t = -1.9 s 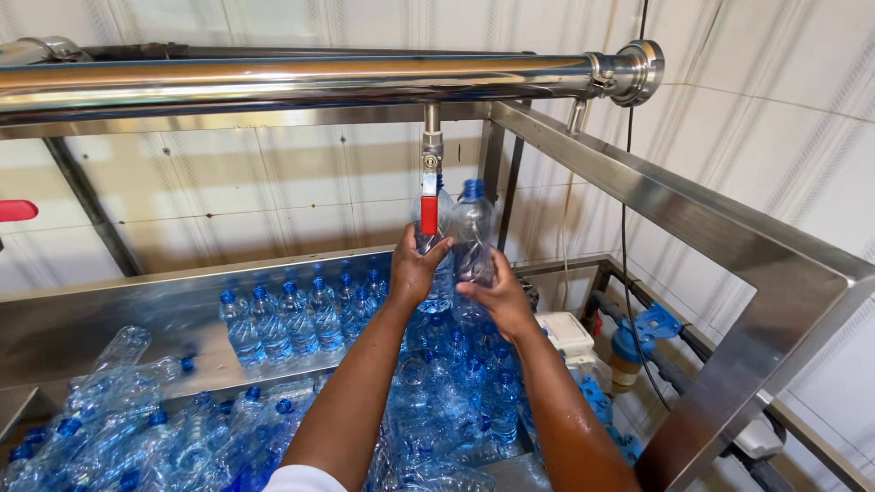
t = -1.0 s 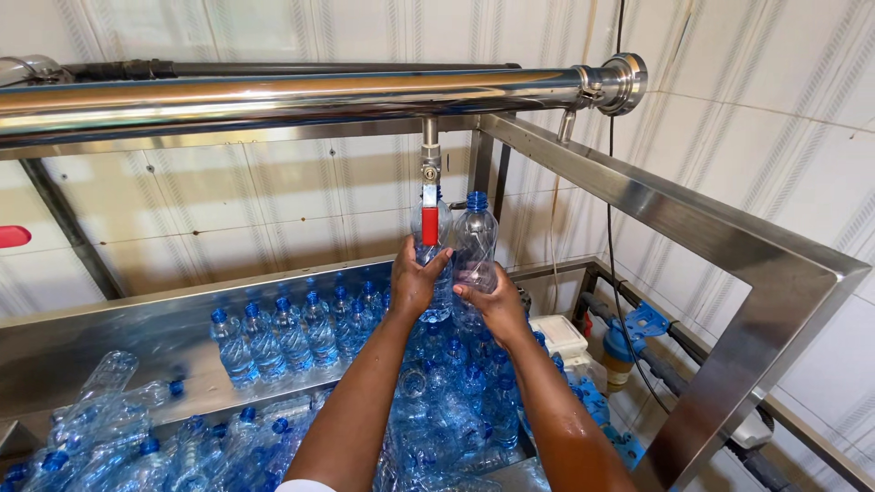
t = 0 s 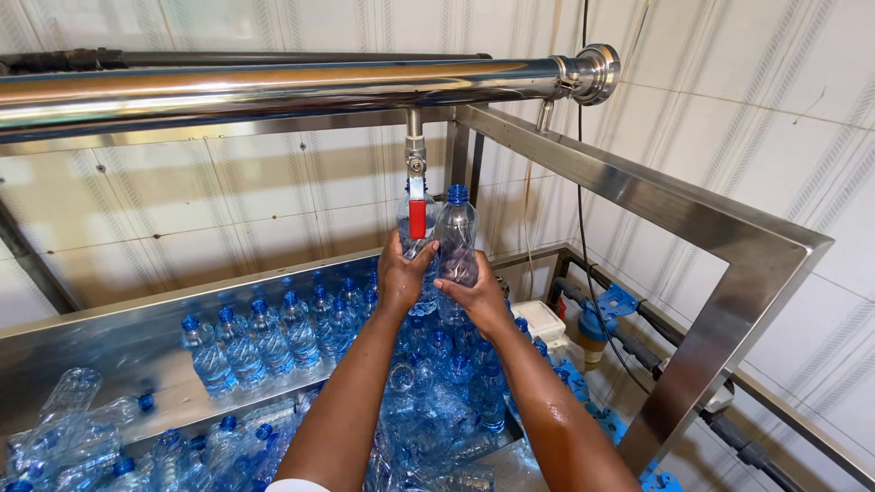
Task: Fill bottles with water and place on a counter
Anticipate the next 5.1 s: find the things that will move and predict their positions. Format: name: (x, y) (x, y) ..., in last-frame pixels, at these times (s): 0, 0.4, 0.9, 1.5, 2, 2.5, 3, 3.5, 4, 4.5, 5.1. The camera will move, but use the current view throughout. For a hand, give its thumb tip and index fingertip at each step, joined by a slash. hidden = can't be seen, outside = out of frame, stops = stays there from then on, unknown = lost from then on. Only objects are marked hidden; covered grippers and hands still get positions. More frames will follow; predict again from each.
clear plastic bottle with blue neck: (418, 254) (416, 253) (416, 254) (408, 260) (193, 347) (181, 369) (171, 365) stops
clear plastic bottle with blue neck: (455, 253) (454, 251) (457, 251) (460, 252) (446, 258) (447, 242) (441, 244) (431, 248) (448, 258) (433, 263) (421, 253)
left hand: (435, 244)/(416, 238) (438, 241)/(417, 234) (436, 240)/(412, 232) (431, 258)/(408, 246) (225, 350)/(195, 350) (206, 365)/(183, 365) (119, 387)/(45, 401) (164, 413)/(131, 415) outside/(198, 490) outside outside
right hand: (431, 281)/(454, 256) (432, 281)/(454, 256) (435, 279)/(461, 253) (453, 286)/(476, 245) (419, 284)/(450, 256) (428, 273)/(444, 240) (416, 277)/(441, 244) (407, 277)/(443, 242) (433, 272)/(467, 243) (418, 274)/(450, 244) (404, 278)/(433, 249)

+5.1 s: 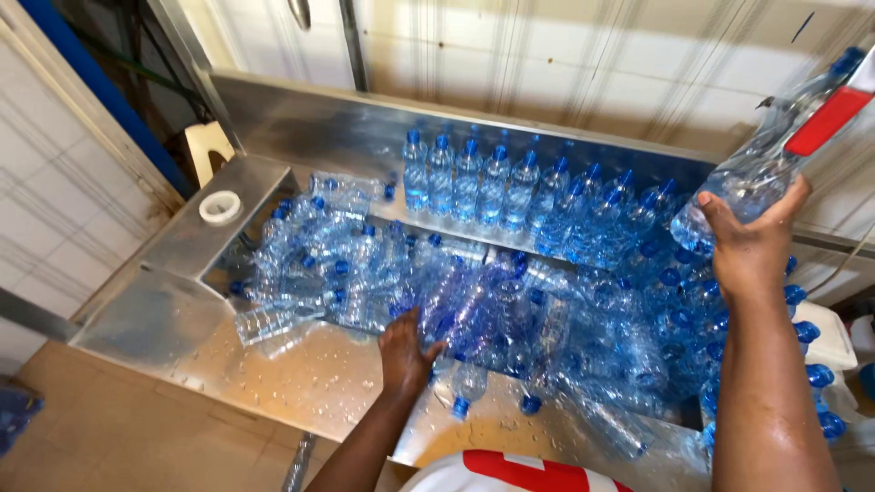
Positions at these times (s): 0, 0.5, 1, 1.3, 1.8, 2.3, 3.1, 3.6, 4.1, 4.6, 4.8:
clear plastic bottle with blue neck: (755, 167) (759, 175) (794, 179) (780, 171) (758, 151) (754, 162) (764, 167) (754, 167) (702, 164) (420, 152) (391, 163)
clear plastic bottle with blue neck: (347, 190) (347, 190) (351, 190) (343, 151) (701, 227) (783, 198) (795, 195) (794, 185) (802, 180) (776, 167) (785, 166)
left hand: (445, 343)/(416, 306) (375, 256)/(363, 243) (343, 182)/(303, 181) (325, 143)/(307, 157) (616, 243)/(621, 228) (763, 169)/(708, 134) (797, 160)/(760, 145) (797, 154)/(764, 148) (729, 175)/(708, 154) (441, 148)/(422, 148) (382, 155)/(383, 164)
right hand: (705, 189)/(778, 169) (705, 202)/(776, 178) (728, 212)/(795, 194) (721, 197)/(788, 174) (678, 248)/(713, 195) (731, 245)/(733, 218) (740, 228)/(781, 206) (746, 212)/(804, 192) (751, 227)/(837, 193) (687, 184)/(773, 168) (698, 183)/(778, 168)

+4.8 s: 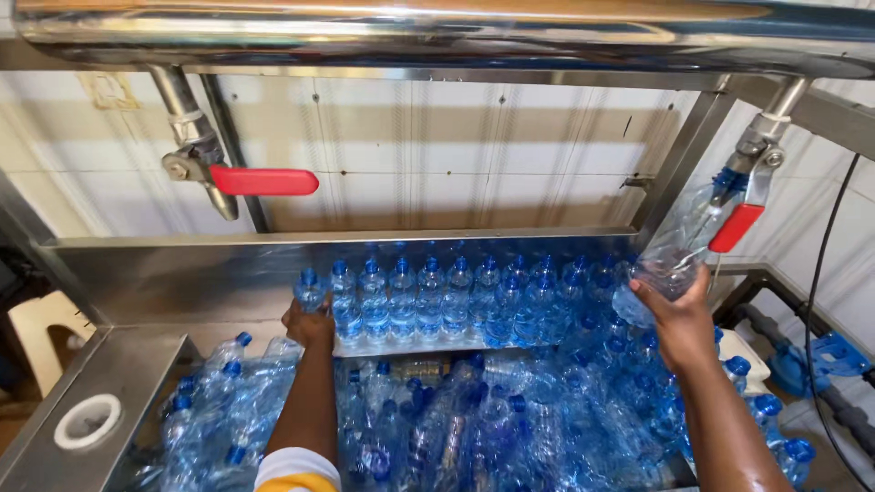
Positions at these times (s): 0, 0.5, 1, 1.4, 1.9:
clear plastic bottle with blue neck: (677, 250) (684, 247) (669, 247) (664, 255) (599, 227)
clear plastic bottle with blue neck: (278, 362) (278, 362) (270, 361) (359, 313) (711, 278)
left hand: (296, 295)/(298, 303) (331, 299)/(307, 299) (288, 364)/(254, 372) (354, 328)/(349, 294) (673, 338)/(704, 331)
right hand: (626, 279)/(675, 254) (637, 280)/(683, 249) (626, 276)/(689, 250) (616, 285)/(669, 255) (650, 311)/(645, 298)

